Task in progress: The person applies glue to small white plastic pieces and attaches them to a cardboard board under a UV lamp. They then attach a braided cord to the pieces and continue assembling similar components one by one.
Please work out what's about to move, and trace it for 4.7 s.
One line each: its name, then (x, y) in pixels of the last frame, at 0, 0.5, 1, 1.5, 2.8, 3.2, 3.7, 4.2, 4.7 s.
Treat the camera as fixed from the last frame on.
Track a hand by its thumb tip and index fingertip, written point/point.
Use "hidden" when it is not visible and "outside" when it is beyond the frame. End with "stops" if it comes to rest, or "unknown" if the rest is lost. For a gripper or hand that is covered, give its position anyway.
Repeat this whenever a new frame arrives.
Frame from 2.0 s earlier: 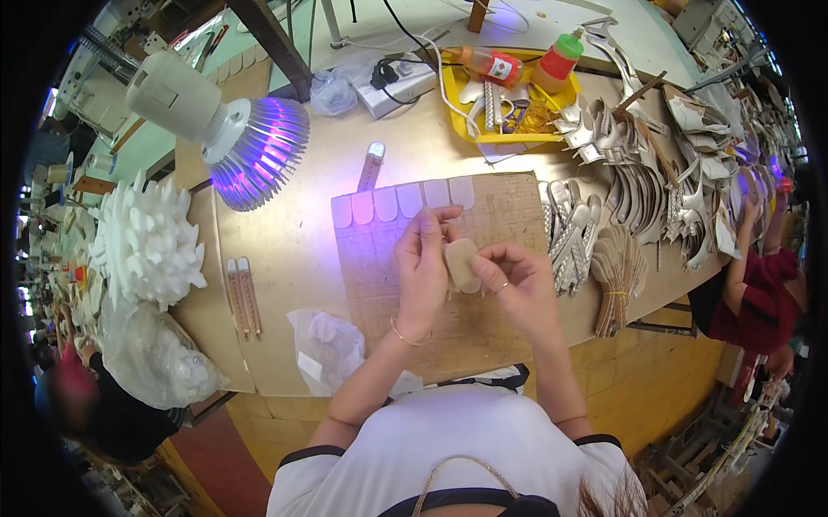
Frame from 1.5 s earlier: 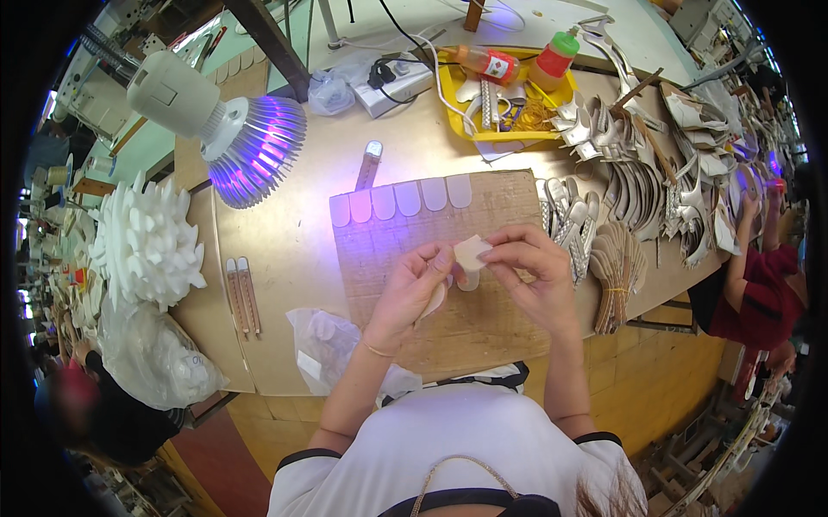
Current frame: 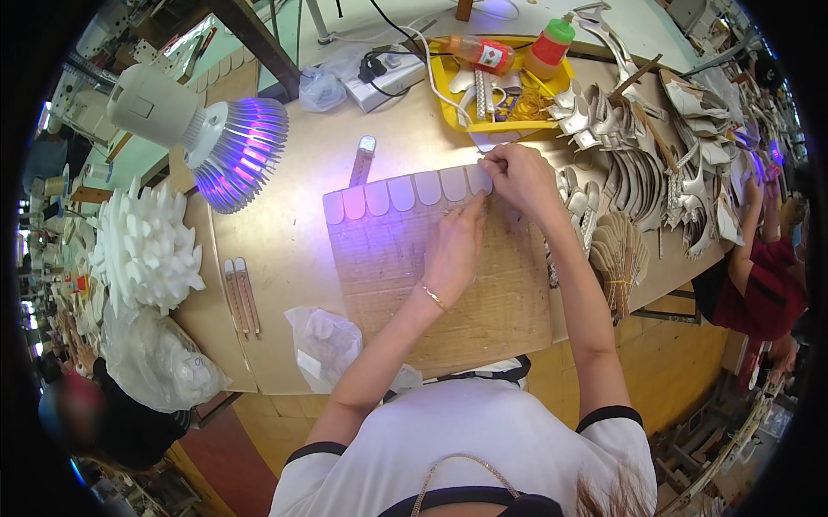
small white rounded tab: hidden hidden hidden (453, 218) (506, 171) stops
left hand: (480, 218)/(479, 194) (479, 213)/(478, 190) (476, 212)/(477, 189) (444, 177)/(447, 166) (511, 219)/(498, 189) (511, 221)/(500, 188) (510, 219)/(496, 184) (456, 180)/(484, 173) (352, 225)/(475, 193)
right hand: (488, 164)/(491, 163) (485, 162)/(491, 162) (480, 162)/(491, 163) (498, 182)/(505, 173) (515, 162)/(523, 161) (509, 165)/(521, 167) (509, 166)/(517, 171) (515, 204)/(517, 205) (477, 273)/(481, 251)

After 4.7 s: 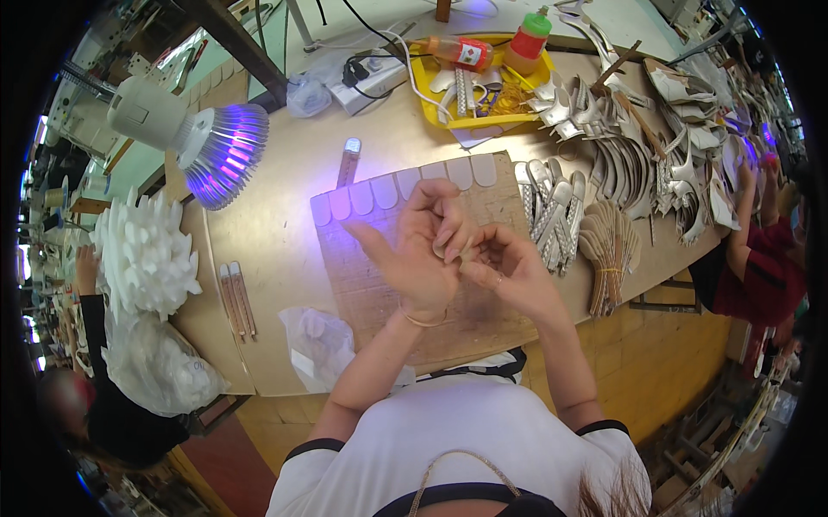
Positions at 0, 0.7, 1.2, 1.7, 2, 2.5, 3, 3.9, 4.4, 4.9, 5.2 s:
small white rounded tab: (462, 260) (472, 265) (469, 291) (468, 304) (518, 291) (513, 258) (506, 256) (529, 207) (519, 203) (535, 256) hidden
left hand: (333, 226)/(451, 190) (308, 244)/(427, 232) (290, 324)/(415, 253) (380, 386)/(429, 265) (451, 246)/(412, 246) (460, 263)/(390, 259) (460, 271)/(360, 304) (466, 258)/(404, 254) (466, 251)/(393, 247) (461, 260)/(398, 217) (448, 260)/(369, 218)
right hand: (461, 269)/(465, 249) (480, 273)/(494, 256) (471, 308)/(488, 302) (477, 325)/(491, 327) (508, 300)/(526, 295) (519, 275)/(531, 268) (514, 275)/(524, 267) (540, 222)/(545, 214) (533, 220)/(539, 211) (535, 256)/(542, 258) (487, 259)/(481, 229)

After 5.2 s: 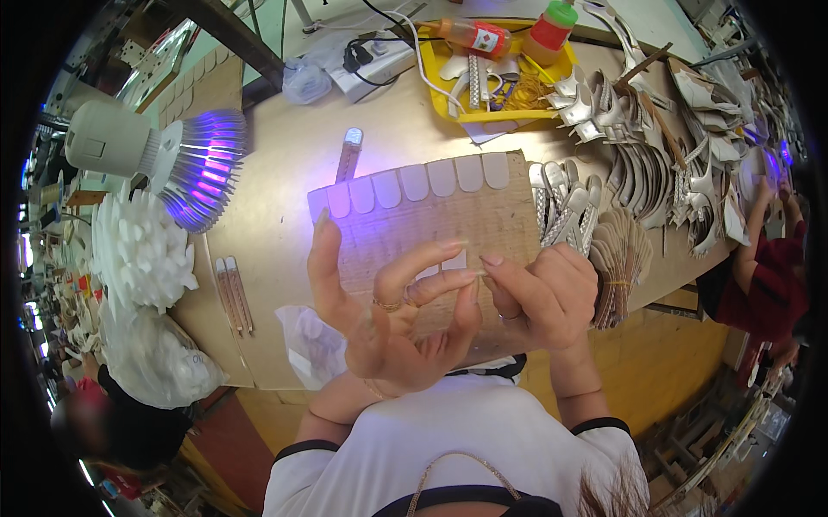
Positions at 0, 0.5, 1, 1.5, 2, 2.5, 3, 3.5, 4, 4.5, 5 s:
small white rounded tab: hidden hidden hidden hidden hidden hidden (538, 182) (521, 169) (516, 168) stops
left hand: (453, 285)/(360, 284) (447, 284)/(365, 281) (453, 287)/(361, 240) (472, 286)/(372, 250) (467, 282)/(373, 268) (474, 267)/(399, 177) (524, 250)/(514, 196) (528, 239)/(510, 182) (534, 236)/(511, 183) (520, 235)/(497, 179) (353, 268)/(313, 242)
right hand: (495, 280)/(490, 254) (494, 276)/(480, 251) (494, 278)/(480, 252) (489, 287)/(487, 263) (491, 284)/(488, 262) (500, 259)/(495, 239) (539, 170)/(537, 156) (522, 156)/(524, 146) (519, 161)/(525, 153) (541, 169)/(549, 148) (455, 193)/(456, 173)

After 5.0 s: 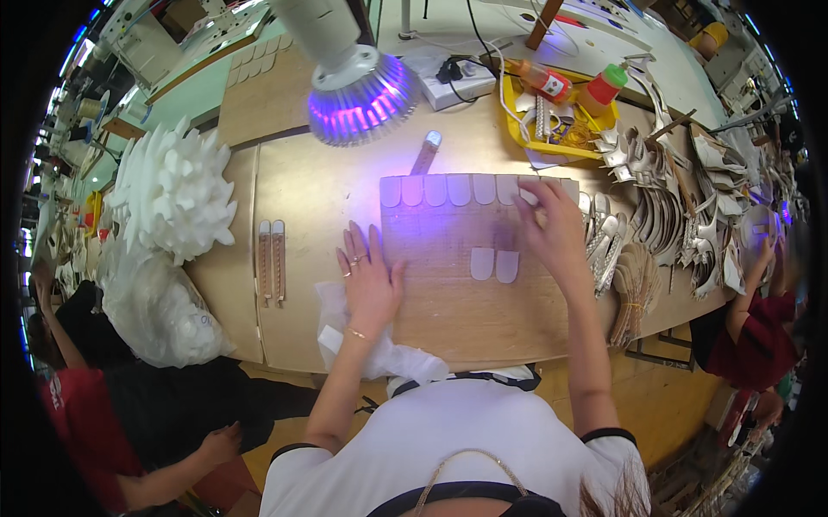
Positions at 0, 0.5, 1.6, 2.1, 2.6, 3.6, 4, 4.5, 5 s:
small white rounded tab: (507, 266) (507, 266) (507, 266) (507, 266) (514, 262) (545, 257) (537, 258) (513, 241) (444, 185)
translucent plastic bag: (356, 339) (356, 339) (350, 312) (338, 334) (368, 321) stops
braided strap with rounded tip: (264, 262) (264, 262) (264, 262) (264, 262) (264, 262) (264, 250) (269, 252) (260, 234) (423, 152)
left hand: (401, 260)/(368, 226) (405, 260)/(374, 226) (336, 331)/(324, 299) (311, 381)/(317, 357) (295, 290)/(290, 271) (284, 260)/(278, 252) (276, 258)/(265, 254) (272, 228)/(269, 228) (429, 141)/(409, 132)
right hand: (519, 202)/(522, 186) (508, 160)/(516, 156) (398, 357)/(390, 344) (405, 344)/(400, 316) (523, 270)/(545, 260) (558, 263)/(554, 265) (548, 267)/(552, 269) (524, 249)/(526, 233) (452, 183)/(457, 177)

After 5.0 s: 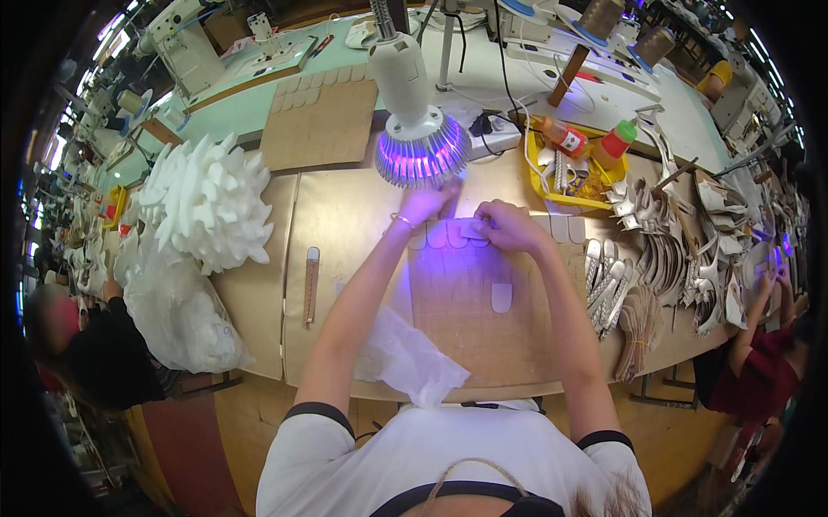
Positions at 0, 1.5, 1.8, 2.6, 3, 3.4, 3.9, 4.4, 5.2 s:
small white rounded tab: (471, 229) (535, 316) stops
braided strap with rounded tip: (452, 198) (373, 219) stops
braided strap with rounded tip: hidden (371, 254) (383, 268) (377, 269) (380, 275) stops
glue bottle with green cap: (612, 145) (612, 145) (615, 144) (511, 195) (419, 203) (424, 206) (431, 203) stops
left hand: (459, 188)/(440, 178) (372, 261)/(357, 240) (385, 277)/(379, 253) (422, 289)/(426, 261) (433, 286)/(430, 260) stops
right hand: (477, 228)/(482, 223) (568, 304)/(582, 308) (609, 166)/(605, 154) (496, 196)/(506, 182) (398, 223)/(416, 184) (408, 221)/(425, 183) (416, 216)/(432, 179) (409, 217)/(427, 181) (414, 221)/(432, 180)

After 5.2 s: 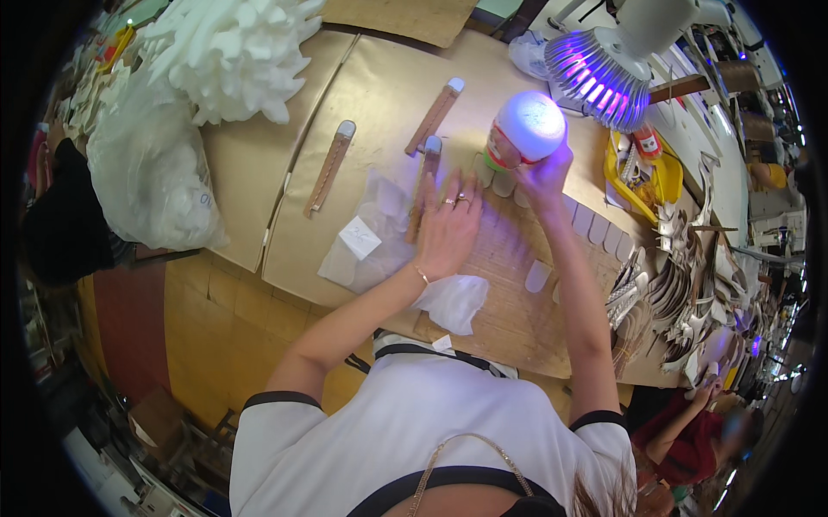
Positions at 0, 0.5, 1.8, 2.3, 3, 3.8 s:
glue bottle with green cap: (523, 134) (528, 139) (610, 182) (687, 171) (679, 174) (679, 174)
left hand: (474, 212)/(476, 185) (475, 213)/(475, 189) (468, 214)/(464, 193) (455, 212)/(448, 171) (445, 196)/(426, 156) (417, 132)/(406, 117)
right hand: (488, 139)/(527, 106) (489, 144)/(531, 118) (590, 197)/(624, 166) (677, 167)/(679, 161) (667, 210)/(679, 188) (534, 307)/(537, 288)

